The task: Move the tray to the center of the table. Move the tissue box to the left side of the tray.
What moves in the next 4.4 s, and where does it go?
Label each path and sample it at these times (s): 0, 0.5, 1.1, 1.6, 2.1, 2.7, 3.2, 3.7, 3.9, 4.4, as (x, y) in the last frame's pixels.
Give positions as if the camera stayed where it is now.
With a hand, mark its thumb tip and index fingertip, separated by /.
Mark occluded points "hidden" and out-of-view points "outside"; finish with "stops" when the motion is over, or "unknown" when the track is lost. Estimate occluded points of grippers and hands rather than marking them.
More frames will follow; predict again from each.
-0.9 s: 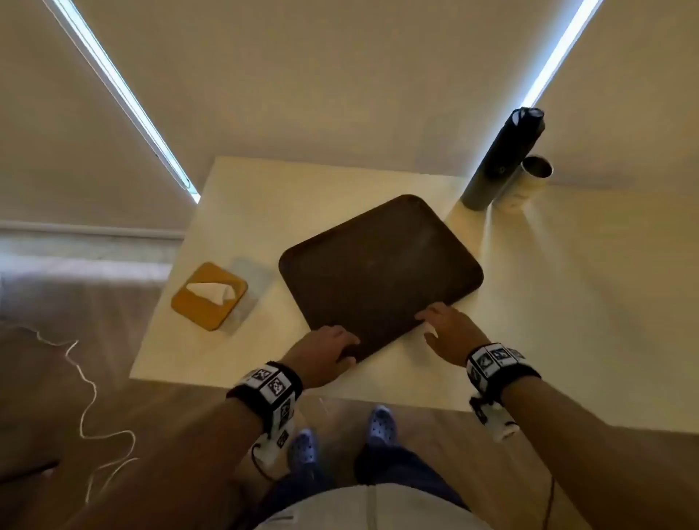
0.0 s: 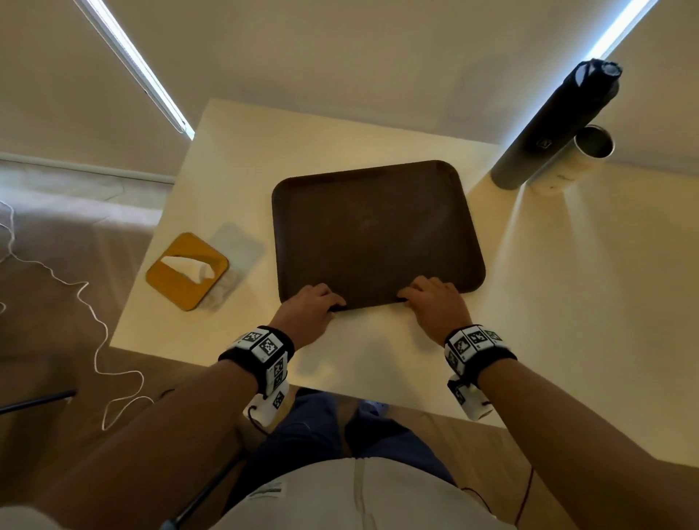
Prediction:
dark brown tray: (377, 234) (379, 201) stops
tissue box with orange lid: (188, 271) (188, 271) (188, 271) (188, 271) (188, 271) (188, 271) (193, 270) (197, 221) (205, 174) (233, 127)
left hand: (333, 310)/(343, 300) (314, 252)/(327, 246) (309, 247)/(324, 241) (310, 249)/(324, 242) (317, 252)/(325, 237) (194, 290)/(186, 266) (167, 306)/(154, 259) (172, 252)/(163, 206) (181, 202)/(172, 159) (211, 149)/(204, 112)
right hand: (411, 304)/(403, 295) (388, 265)/(384, 257) (384, 260)/(380, 253) (385, 262)/(381, 253) (378, 261)/(377, 251) (247, 288)/(250, 250) (199, 307)/(228, 255) (194, 255)/(227, 217) (203, 207)/(233, 169) (229, 153)/(263, 119)

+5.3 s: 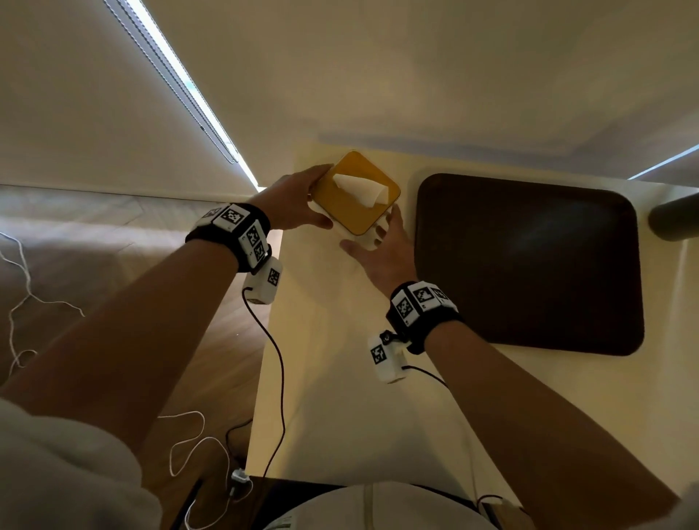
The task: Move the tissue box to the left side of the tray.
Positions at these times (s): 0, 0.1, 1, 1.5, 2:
left hand: (333, 228)/(333, 170) (333, 227)/(334, 172) (346, 219)/(329, 188) (329, 209)/(330, 191) (330, 209)/(326, 190)
right hand: (340, 242)/(387, 206) (344, 240)/(388, 202) (358, 221)/(383, 183) (386, 207)/(379, 191) (387, 206)/(381, 190)

